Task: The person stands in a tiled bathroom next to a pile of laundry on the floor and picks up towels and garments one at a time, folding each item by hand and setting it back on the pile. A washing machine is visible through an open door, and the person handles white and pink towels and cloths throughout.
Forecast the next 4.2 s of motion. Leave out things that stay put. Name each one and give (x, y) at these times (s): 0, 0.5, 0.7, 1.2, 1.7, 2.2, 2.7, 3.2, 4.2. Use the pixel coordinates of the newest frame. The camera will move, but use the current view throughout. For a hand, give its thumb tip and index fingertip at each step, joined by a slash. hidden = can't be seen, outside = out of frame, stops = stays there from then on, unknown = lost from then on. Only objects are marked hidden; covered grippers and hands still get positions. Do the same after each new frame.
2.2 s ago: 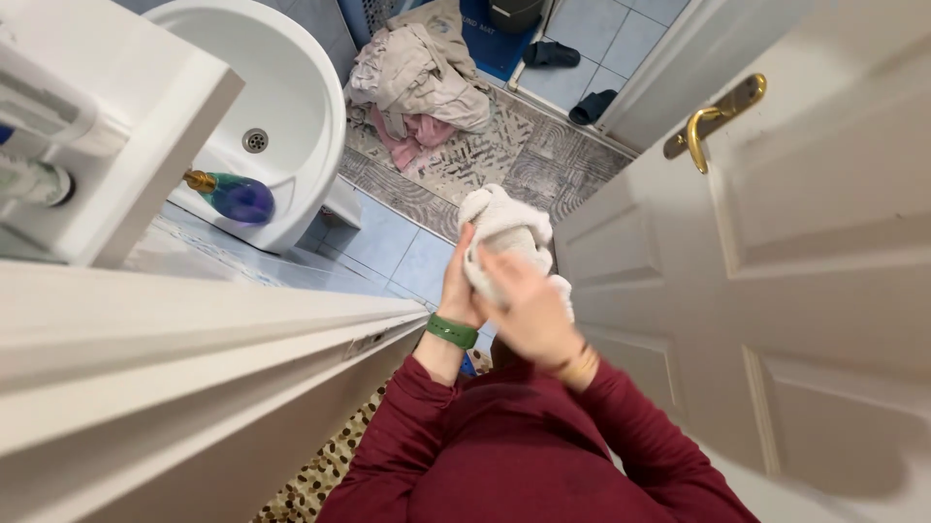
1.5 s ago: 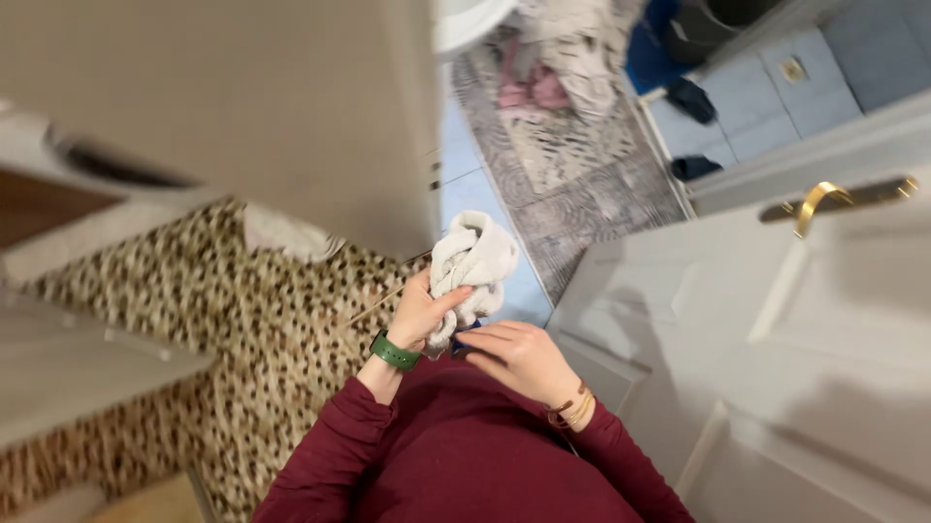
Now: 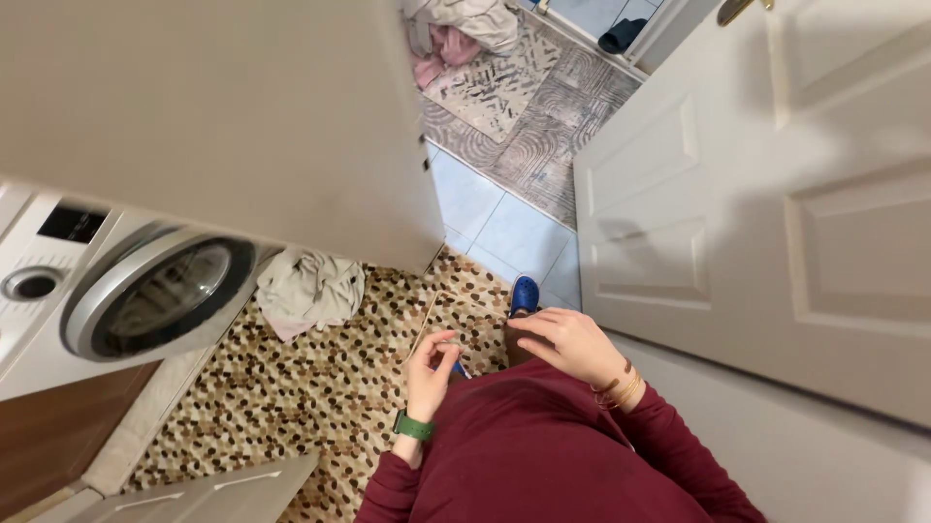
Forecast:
cream garment: (454, 23) (454, 23) (454, 23) (454, 23) (454, 23) (454, 23) (454, 23) (457, 4) outside
left hand: (453, 349)/(450, 333) (522, 211)/(519, 204) (580, 188)/(578, 183) (562, 24)/(561, 21) outside outside outside outside outside
right hand: (522, 347)/(512, 327) (655, 176)/(649, 154) (675, 143)/(671, 124) outside outside outside outside outside outside

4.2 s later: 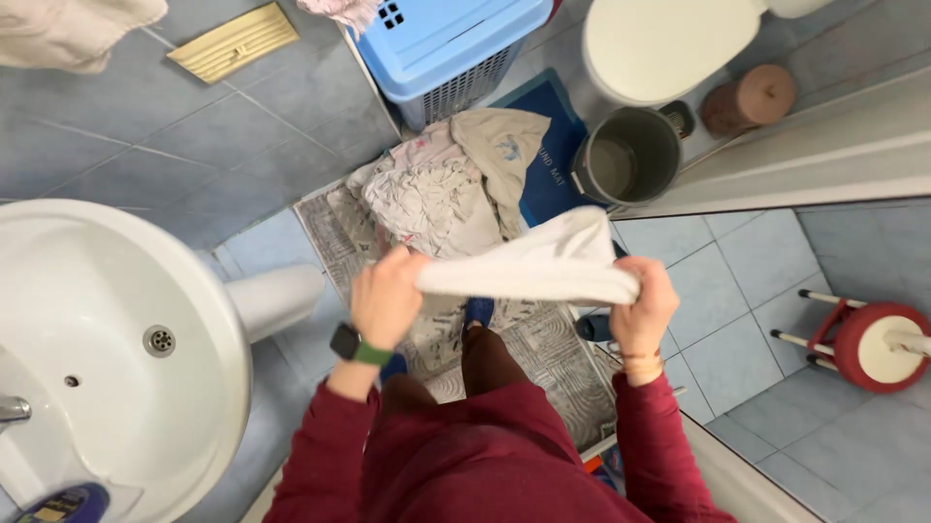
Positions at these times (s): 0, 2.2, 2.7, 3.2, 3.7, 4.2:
cream garment: (535, 266) outside outside outside outside outside
left hand: (413, 277)/(429, 271) outside outside outside outside outside

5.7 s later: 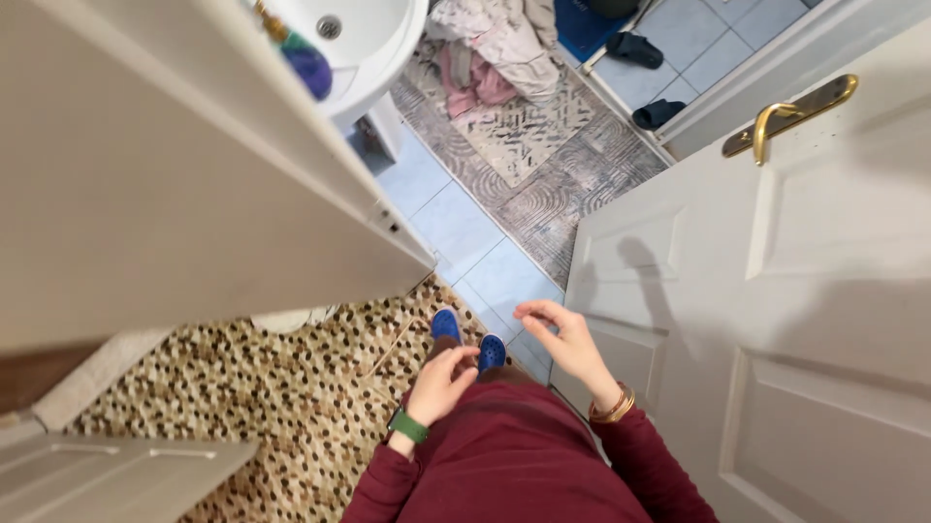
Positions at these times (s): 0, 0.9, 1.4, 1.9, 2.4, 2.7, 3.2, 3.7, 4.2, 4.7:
white elastic-waist shorts: hidden (479, 54) (479, 54) (479, 54) (479, 54) (479, 54) (470, 54) (529, 45) (529, 23) outside
left hand: (472, 368)/(473, 347) (510, 136)/(514, 127) outside outside (502, 3)/(500, 3) outside/(497, 1) (494, 1)/(489, 0) outside outside outside
right hand: (527, 319)/(521, 307) (548, 97)/(545, 91) outside outside outside outside outside outside outside outside

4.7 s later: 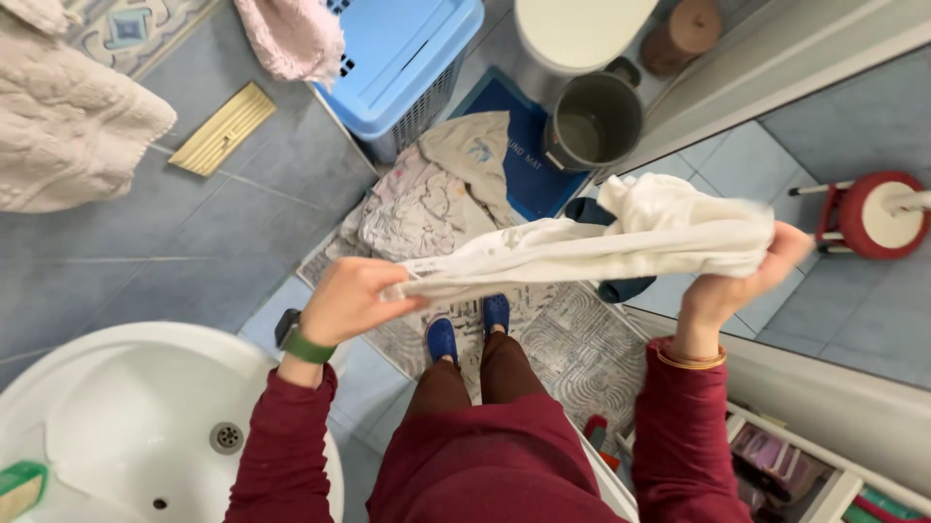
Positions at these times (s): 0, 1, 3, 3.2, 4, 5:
white elastic-waist shorts: (596, 244) (502, 353) outside outside outside outside
left hand: (425, 306)/(413, 290) outside outside unknown
right hand: (729, 230)/(740, 235) (771, 504)/outside unknown

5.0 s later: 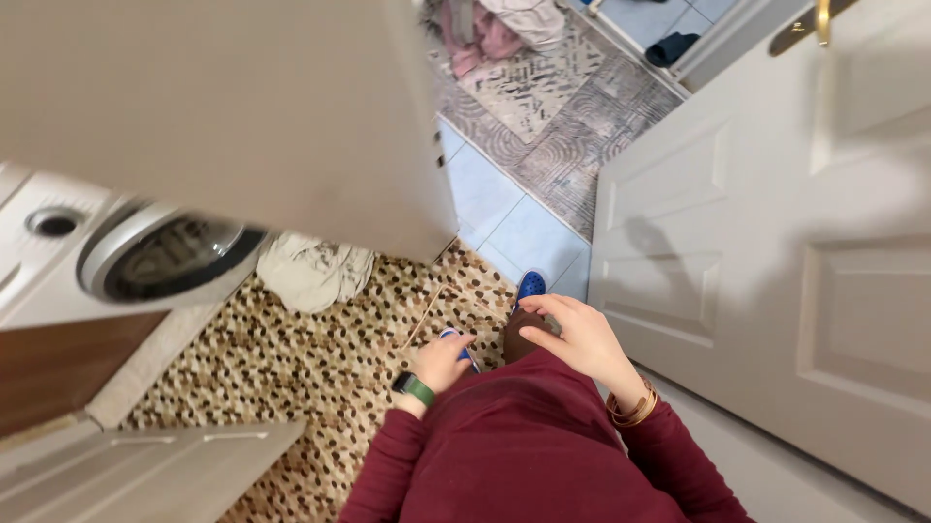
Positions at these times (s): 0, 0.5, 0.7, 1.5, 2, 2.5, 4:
off-white garment: hidden hidden hidden (498, 33) (498, 33) (498, 33) outside
left hand: (466, 363)/(471, 337) (522, 255)/(527, 228) (555, 239)/(561, 216) outside outside outside outside
right hand: (524, 332)/(524, 305) (659, 192)/(661, 170) (684, 156)/(685, 140) outside outside outside outside

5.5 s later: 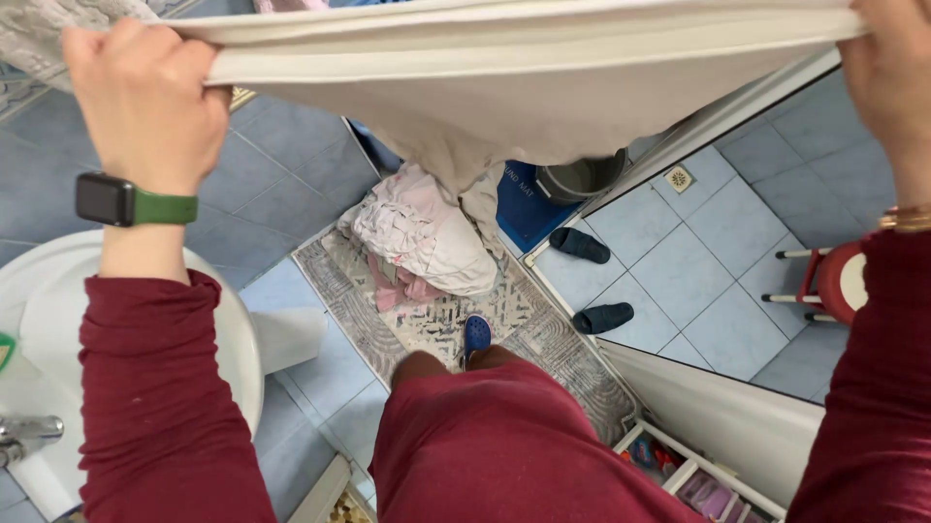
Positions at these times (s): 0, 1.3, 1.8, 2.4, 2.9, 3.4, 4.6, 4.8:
off-white garment: (502, 87) (500, 384) outside outside outside outside outside outside
left hand: (198, 86)/(203, 88) (426, 393)/(449, 388) outside outside outside outside outside outside
right hand: (844, 51)/(847, 41) (591, 382)/(577, 375) outside outside outside outside outside outside

